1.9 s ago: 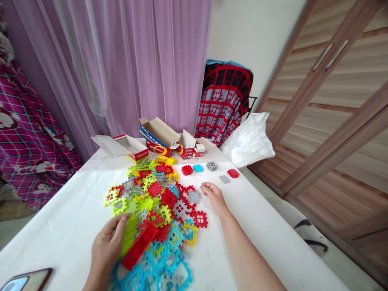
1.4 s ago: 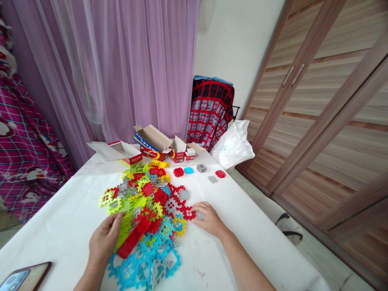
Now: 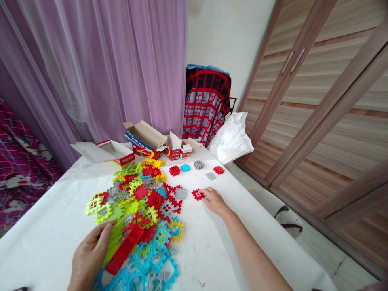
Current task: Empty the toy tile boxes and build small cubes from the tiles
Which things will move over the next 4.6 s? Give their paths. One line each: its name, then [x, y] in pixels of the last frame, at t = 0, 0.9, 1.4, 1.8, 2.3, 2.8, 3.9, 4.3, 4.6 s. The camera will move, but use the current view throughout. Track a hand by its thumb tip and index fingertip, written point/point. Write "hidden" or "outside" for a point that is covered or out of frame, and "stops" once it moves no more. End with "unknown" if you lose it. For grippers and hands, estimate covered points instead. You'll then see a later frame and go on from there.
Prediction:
red window tile: [198, 194] [197, 186] [177, 168] stops
solid gray square tile: [181, 194] [181, 194] [181, 194] [181, 194] [181, 194] [181, 194] [181, 194] [180, 195] [189, 192]
right hand: [204, 198]/[197, 192] [198, 193]/[203, 184] [177, 172]/[186, 164] [175, 172]/[184, 163] [175, 173]/[183, 164] [175, 173]/[183, 164] [181, 175]/[181, 172] [177, 199]/[175, 187] [187, 194]/[186, 184]

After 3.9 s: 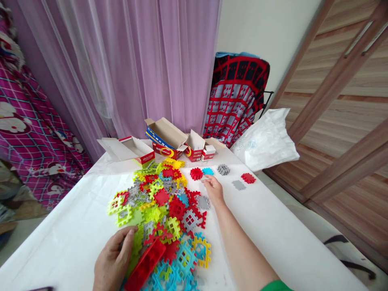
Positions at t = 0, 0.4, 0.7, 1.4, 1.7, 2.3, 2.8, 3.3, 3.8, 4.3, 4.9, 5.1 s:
red window tile: [195, 197] [195, 197] [195, 197] [199, 190] [203, 190] [221, 191] [220, 191] [219, 190] [220, 190] [210, 178] [198, 169] [198, 169]
solid gray square tile: [203, 203] [203, 204] [214, 201] hidden hidden [217, 204] stops
right hand: [204, 180]/[204, 176] [200, 207]/[198, 194] [212, 203]/[210, 191] [201, 194]/[200, 196] [210, 193]/[206, 194] [237, 193]/[231, 186] [221, 193]/[225, 186] [219, 195]/[224, 186] [220, 195]/[229, 186] [210, 183]/[222, 174] [198, 172]/[211, 162] [198, 173]/[212, 162]

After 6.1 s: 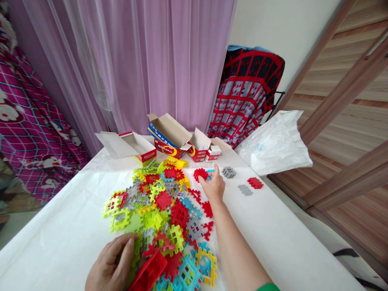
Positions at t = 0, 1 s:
right hand: [201, 176]/[215, 165] [223, 174]/[221, 172]

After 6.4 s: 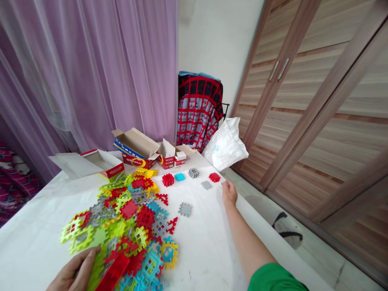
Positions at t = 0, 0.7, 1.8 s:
solid gray square tile: [186, 209] [185, 205] [191, 202]
left hand: [93, 254]/[97, 252] [79, 272]/[90, 264] [85, 275]/[92, 268]
right hand: [225, 183]/[224, 182] [186, 219]/[185, 208] [193, 208]/[191, 201]

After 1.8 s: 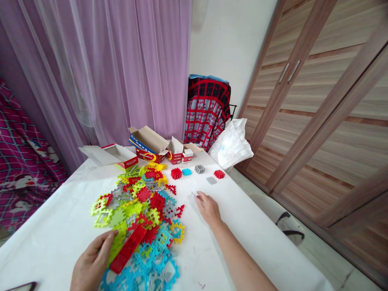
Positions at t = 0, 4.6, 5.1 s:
solid gray square tile: [196, 195] [200, 178] [204, 178]
right hand: [198, 198]/[197, 193] [201, 182]/[207, 175] [204, 182]/[210, 176]

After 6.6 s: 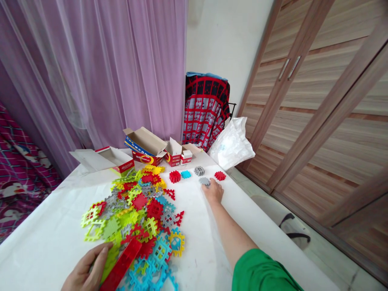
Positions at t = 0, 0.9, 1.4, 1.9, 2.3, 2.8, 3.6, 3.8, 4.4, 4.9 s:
pile of colorful toy tiles: [137, 226] [137, 226] [137, 226] [136, 233] [138, 203] [134, 203] stops
left hand: [106, 251]/[109, 248] [105, 252]/[110, 245] [96, 271]/[104, 258] outside/[146, 261] [160, 239]/[152, 210] [137, 239]/[132, 221] [133, 242]/[134, 227] [134, 244]/[136, 228] [136, 244]/[137, 229] [136, 247]/[132, 228]
right hand: [205, 185]/[210, 180] [213, 205]/[209, 200] [212, 226]/[205, 221] [211, 229]/[204, 225] [210, 229]/[204, 224] [162, 241]/[169, 210] [187, 201]/[184, 200] [188, 201]/[186, 199] [185, 204]/[181, 202] [186, 205]/[184, 204]

